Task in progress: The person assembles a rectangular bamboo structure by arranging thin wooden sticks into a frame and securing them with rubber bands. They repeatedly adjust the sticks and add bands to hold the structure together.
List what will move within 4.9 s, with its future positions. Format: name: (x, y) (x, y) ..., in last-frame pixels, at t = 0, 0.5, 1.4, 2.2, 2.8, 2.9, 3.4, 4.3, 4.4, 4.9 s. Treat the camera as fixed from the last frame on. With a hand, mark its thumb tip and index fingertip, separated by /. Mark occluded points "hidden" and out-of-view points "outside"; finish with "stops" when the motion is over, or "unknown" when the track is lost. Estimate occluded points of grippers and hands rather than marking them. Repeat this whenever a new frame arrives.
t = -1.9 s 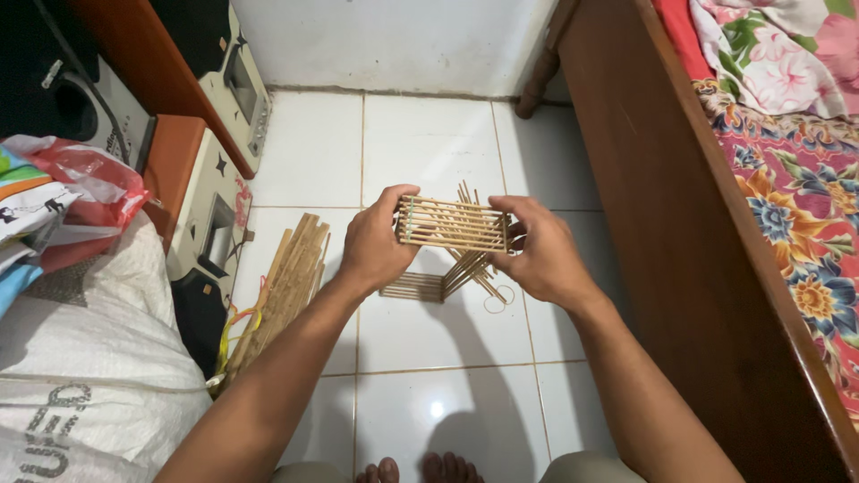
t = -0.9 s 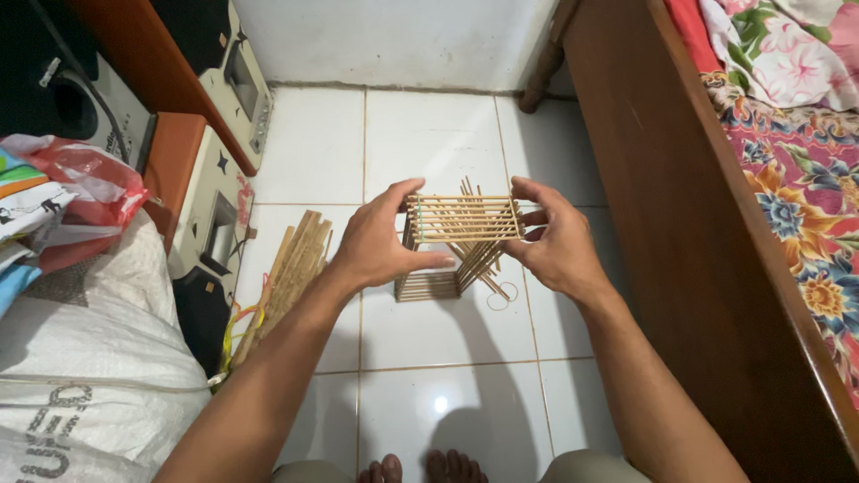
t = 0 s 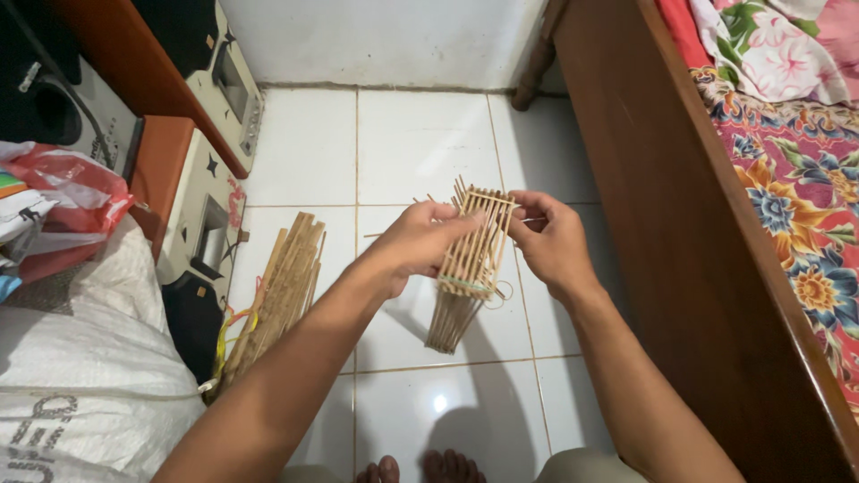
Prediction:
left hand: (481, 218)/(464, 222) (462, 211)/(464, 223) (463, 199)/(464, 211) (462, 210)/(460, 215) (460, 205)/(456, 210) (460, 202)/(457, 210) (463, 200)/(459, 211) (463, 197)/(462, 209) (464, 196)/(462, 208) (453, 202)/(457, 210)
right hand: (499, 216)/(506, 200) (512, 192)/(488, 205) (489, 193)/(476, 209) (483, 204)/(474, 213) (480, 200)/(472, 207) (486, 195)/(473, 208) (476, 202)/(467, 215) (474, 202)/(470, 211) (475, 202)/(472, 210) (480, 195)/(471, 208)

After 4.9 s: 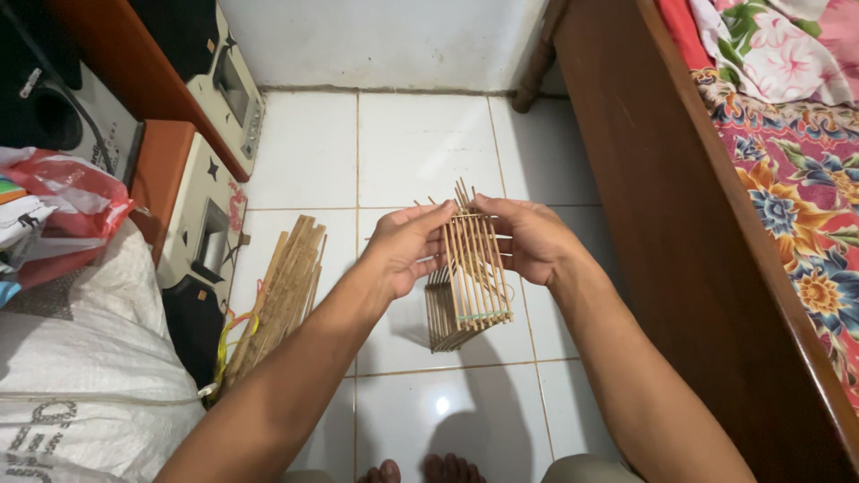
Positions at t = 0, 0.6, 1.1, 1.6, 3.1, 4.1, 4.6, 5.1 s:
rectangular bamboo stick frame: (471, 279) (473, 278) (472, 279) (469, 277) (459, 268) (454, 250) (468, 253) (468, 254)
left hand: (452, 204)/(456, 212) (454, 204)/(456, 211) (452, 206)/(456, 212) (443, 203)/(452, 209) (438, 233)/(437, 204) (430, 230)/(410, 173) (446, 252)/(431, 201) (446, 266)/(432, 210)
right hand: (479, 197)/(470, 210) (475, 204)/(470, 209) (475, 204)/(469, 208) (492, 203)/(475, 206) (444, 263)/(485, 212) (487, 271)/(498, 189) (518, 286)/(517, 208) (518, 279)/(524, 200)

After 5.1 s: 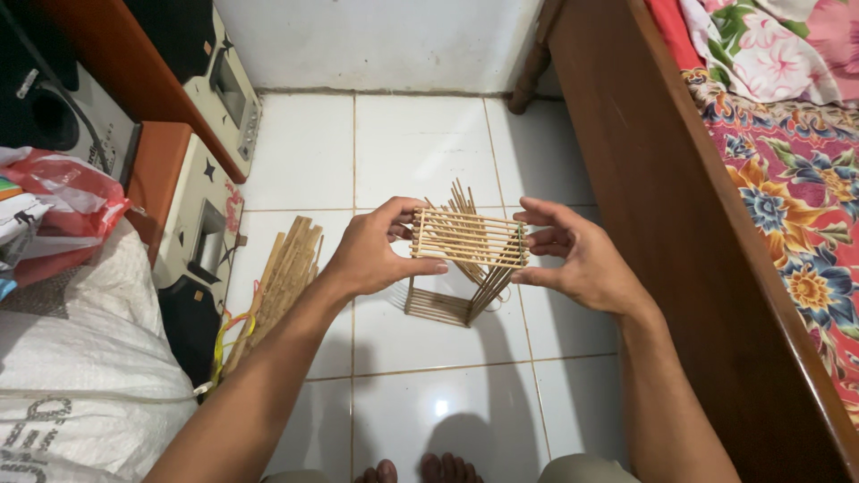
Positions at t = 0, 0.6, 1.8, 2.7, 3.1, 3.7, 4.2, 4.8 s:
rectangular bamboo stick frame: (464, 256) (465, 277) (429, 359) (410, 320) (407, 313) (403, 303) (413, 300) (426, 332)
left hand: (442, 269)/(429, 213) (434, 260)/(426, 227) (402, 324)/(374, 302) (383, 331)/(363, 290) (377, 324)/(373, 305) (375, 328)/(370, 318) (389, 313)/(366, 314) (358, 285)/(345, 282)
right hand: (514, 282)/(521, 203) (521, 251)/(522, 194) (440, 283)/(443, 272) (434, 330)/(444, 318) (433, 330)/(444, 318) (426, 314)/(434, 308) (428, 304)/(423, 303) (443, 342)/(435, 336)

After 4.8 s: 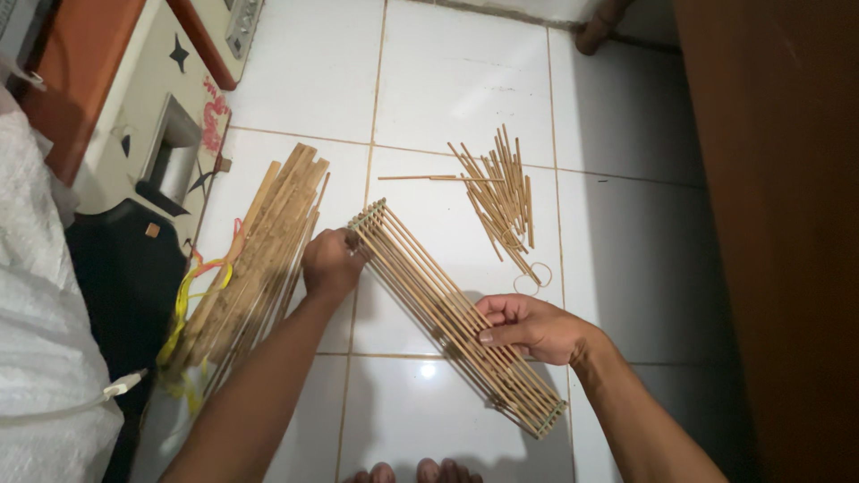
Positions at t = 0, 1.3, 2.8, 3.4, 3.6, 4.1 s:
rectangular bamboo stick frame: (454, 319) (442, 261) (426, 251) stops
left hand: (373, 249)/(357, 245) (445, 294)/(440, 307) (477, 350)/(474, 364) (483, 359)/(483, 372) (483, 352)/(487, 371) (489, 356)/(485, 368)
right hand: (480, 338)/(470, 329) (462, 279)/(452, 269) (505, 340)/(500, 348) (504, 360)/(502, 355) (506, 347)/(500, 357) (505, 346)/(500, 360)

